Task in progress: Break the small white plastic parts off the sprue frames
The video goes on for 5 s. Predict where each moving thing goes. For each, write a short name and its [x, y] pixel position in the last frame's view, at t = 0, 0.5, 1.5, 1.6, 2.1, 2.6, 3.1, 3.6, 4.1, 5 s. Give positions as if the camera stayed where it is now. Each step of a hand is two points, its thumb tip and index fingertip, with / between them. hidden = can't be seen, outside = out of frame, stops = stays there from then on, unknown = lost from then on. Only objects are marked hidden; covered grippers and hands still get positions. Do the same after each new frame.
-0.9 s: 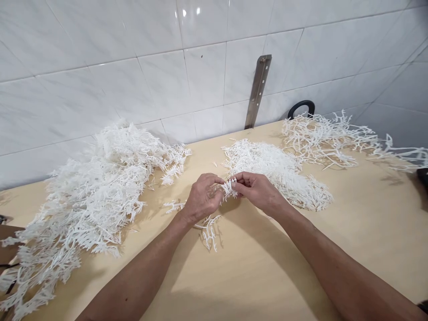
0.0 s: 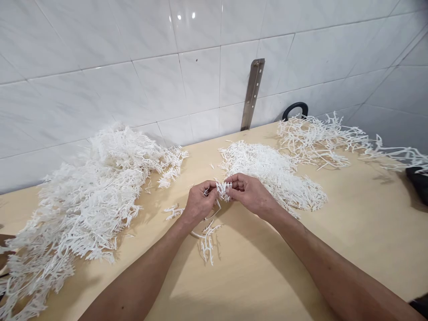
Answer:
left hand: [221, 189]/[223, 190] [223, 189]/[223, 192] [220, 190]/[221, 192] [219, 190]/[220, 192] [220, 190]/[222, 191] [220, 187]/[218, 194] [218, 189]/[221, 192] [217, 192]/[219, 198] [218, 190]/[221, 193] [215, 192]/[223, 192]
right hand: [226, 191]/[225, 184] [226, 193]/[225, 187] [228, 185]/[226, 190] [227, 185]/[225, 190] [227, 184]/[224, 188] [227, 183]/[225, 191] [226, 185]/[224, 193] [231, 181]/[231, 188] [229, 183]/[226, 186] [233, 184]/[233, 191]

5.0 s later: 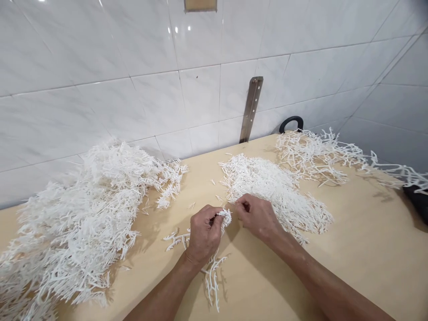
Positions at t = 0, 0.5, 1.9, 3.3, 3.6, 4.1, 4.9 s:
white plastic sprue branch: [225, 219] [226, 219] [227, 221] [226, 224] [231, 227] stops
left hand: [221, 216]/[229, 216] [222, 215]/[228, 215] [220, 217]/[227, 223] [221, 222]/[220, 233] [224, 223]/[224, 236] [222, 220]/[226, 227] [224, 220]/[227, 229]
right hand: [239, 206]/[238, 213] [245, 197]/[243, 198] [253, 194]/[252, 197] [232, 216]/[231, 222] [253, 195]/[251, 200] [228, 214]/[225, 214] [235, 213]/[230, 219]

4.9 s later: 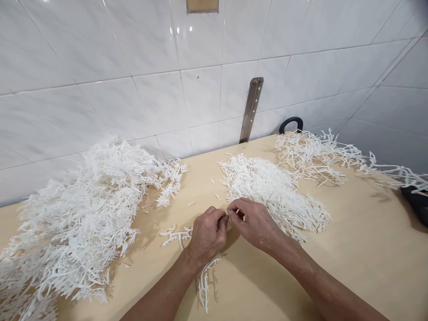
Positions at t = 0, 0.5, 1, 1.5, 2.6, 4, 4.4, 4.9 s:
left hand: [223, 218]/[227, 227] [225, 218]/[227, 226] [224, 214]/[230, 217] [222, 219]/[225, 227] [223, 222]/[226, 230] [226, 210]/[225, 210] [229, 214]/[226, 213] [230, 213]/[222, 220]
right hand: [234, 212]/[230, 217] [257, 190]/[255, 191] [230, 211]/[226, 213] [233, 213]/[231, 219] [242, 203]/[240, 210] [231, 207]/[229, 209] [228, 209]/[227, 212] [230, 212]/[226, 209]

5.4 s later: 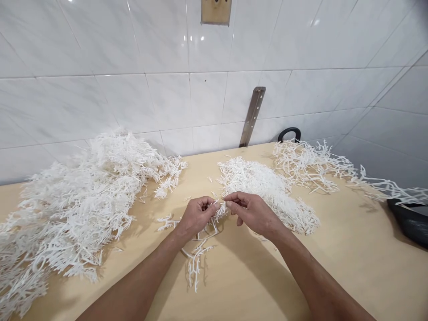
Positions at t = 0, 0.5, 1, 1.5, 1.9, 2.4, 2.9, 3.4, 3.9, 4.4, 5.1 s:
right hand: [228, 204]/[224, 204] [224, 204]/[222, 208] [226, 204]/[224, 212] [222, 210]/[224, 215] [221, 206]/[222, 210] stops

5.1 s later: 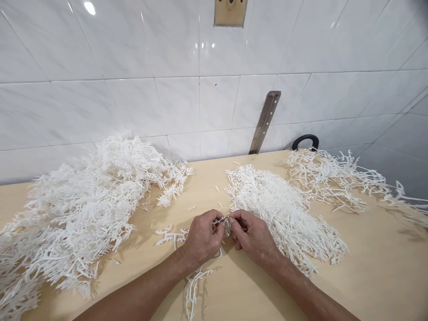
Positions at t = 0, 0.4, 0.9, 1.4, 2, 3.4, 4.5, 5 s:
white plastic sprue branch: [227, 229] [225, 230] [225, 235] [225, 235] [226, 232] [227, 240] [224, 238] [223, 236]
left hand: [223, 223]/[226, 225] [223, 222]/[227, 223] [223, 225]/[226, 233] [226, 221]/[223, 228] [224, 221]/[224, 226] [226, 224]/[223, 231] [226, 222]/[224, 229] [221, 222]/[219, 231]
right hand: [230, 219]/[229, 224] [230, 220]/[227, 224] [230, 222]/[227, 226] [242, 212]/[244, 214] [231, 222]/[228, 226] [249, 208]/[250, 212] [231, 225]/[227, 230] [230, 225]/[228, 231]

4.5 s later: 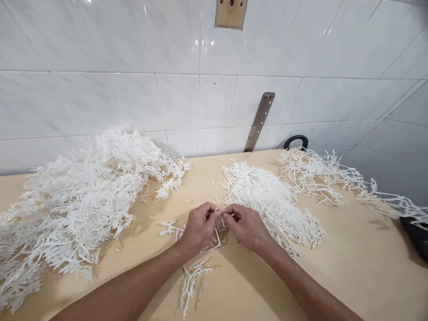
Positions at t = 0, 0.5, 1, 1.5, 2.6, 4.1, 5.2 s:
left hand: [222, 211]/[220, 218] [216, 212]/[215, 220] [218, 207]/[214, 214] [220, 208]/[218, 214] [223, 214]/[218, 224] [220, 213]/[215, 225] [221, 212]/[221, 218]
right hand: [226, 215]/[223, 220] [225, 215]/[223, 220] [261, 193]/[261, 191] [222, 215]/[219, 219] [227, 217]/[225, 221] [231, 212]/[232, 215] [227, 217]/[223, 220]

